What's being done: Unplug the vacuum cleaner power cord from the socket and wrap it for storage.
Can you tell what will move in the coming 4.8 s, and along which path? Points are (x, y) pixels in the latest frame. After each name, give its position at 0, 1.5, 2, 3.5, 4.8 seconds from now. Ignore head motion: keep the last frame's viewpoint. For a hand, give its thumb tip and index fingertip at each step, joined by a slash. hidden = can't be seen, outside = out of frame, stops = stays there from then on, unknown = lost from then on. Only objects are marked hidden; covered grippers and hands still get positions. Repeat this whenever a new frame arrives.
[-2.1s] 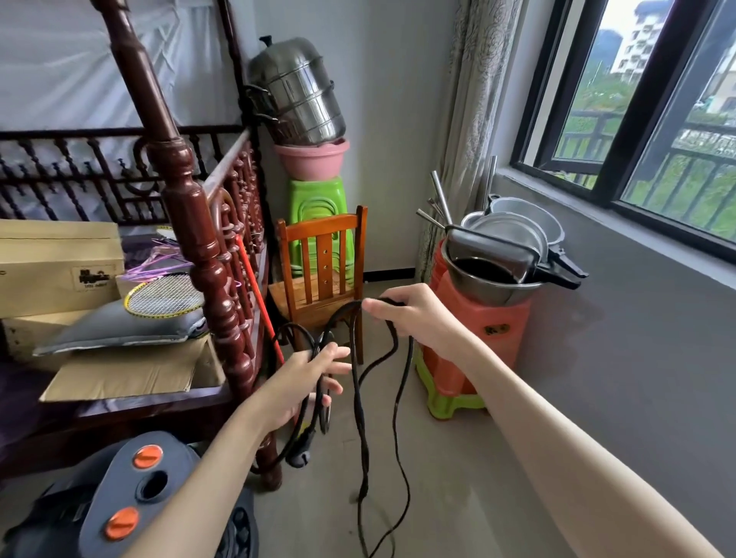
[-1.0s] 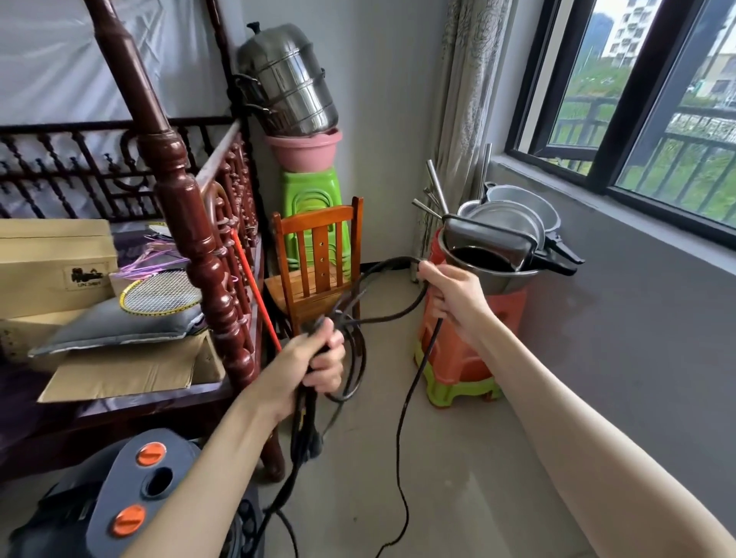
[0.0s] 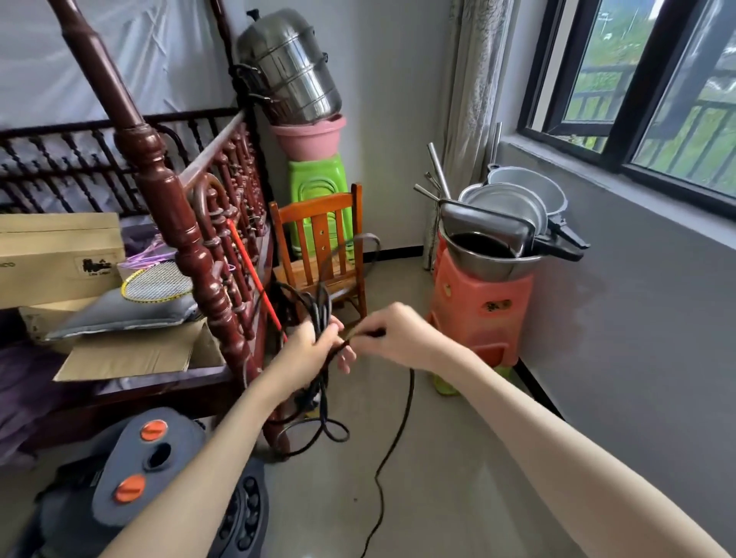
black power cord: (320, 357) (105, 479) outside outside outside
left hand: (335, 323)/(343, 340) (129, 444)/(138, 475) outside outside outside
right hand: (350, 342)/(349, 343) (148, 442)/(129, 447) (136, 471)/(151, 477) outside (1, 386)/(12, 405)

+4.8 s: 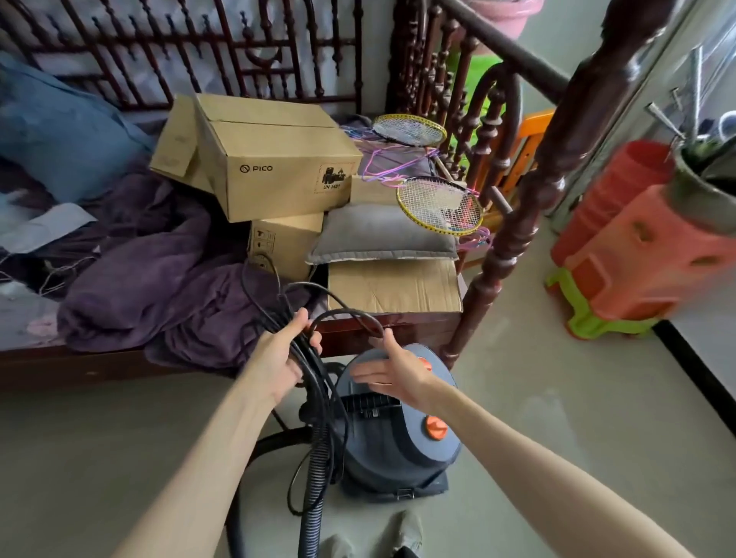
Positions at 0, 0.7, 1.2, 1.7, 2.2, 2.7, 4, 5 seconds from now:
black power cord: (311, 357) (187, 382) (192, 397) (165, 432) (280, 394) (388, 400) (410, 396) (460, 425)
gray canister vacuum cleaner: (394, 426) (394, 426) (394, 426) (394, 426) (394, 426) (394, 426) (381, 434) (412, 439)
left hand: (310, 311)/(310, 327) (205, 332)/(217, 353) (189, 348)/(192, 361) (159, 380)/(183, 387) (300, 373)/(311, 397) (414, 363)/(393, 380) (417, 371)/(407, 346) (460, 384)/(447, 360)
right hand: (385, 330)/(366, 347) (383, 392)/(381, 399) (384, 387)/(391, 399) (378, 368)/(374, 378) (323, 400)/(331, 422) (410, 373)/(420, 357) (418, 395)/(432, 377) (478, 409)/(474, 386)

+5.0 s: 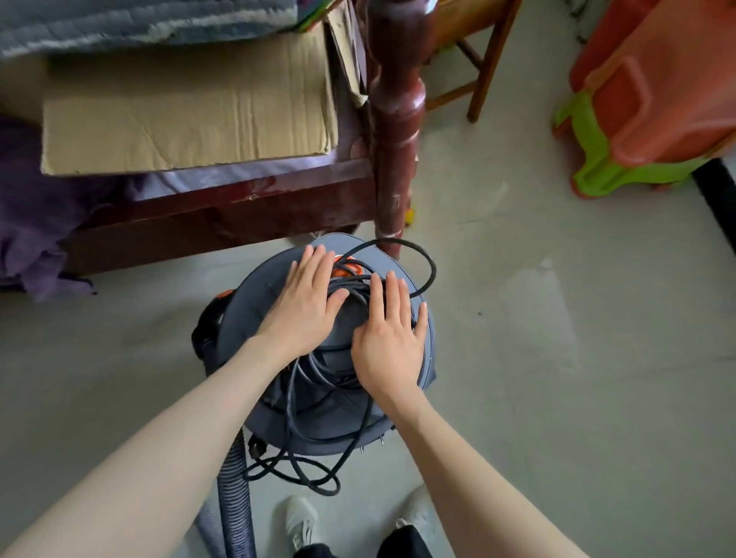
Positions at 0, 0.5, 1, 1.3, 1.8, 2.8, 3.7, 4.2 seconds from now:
black power cord: (339, 351) (476, 341) (536, 302) (555, 279) (599, 221) (643, 57) outside outside
gray canister vacuum cleaner: (325, 349) (451, 360) (493, 331) (507, 310) (560, 265) (612, 105) (628, 9) outside
left hand: (342, 287)/(328, 247) (462, 299)/(440, 256) (517, 268)/(486, 228) (552, 245)/(504, 208) (580, 192)/(545, 160) (639, 36)/(607, 10) outside outside
right hand: (369, 326)/(377, 287) (508, 307)/(504, 257) (567, 306)/(566, 278) (585, 284)/(581, 258) (642, 207)/(625, 175) (666, 40)/(672, 18) outside outside

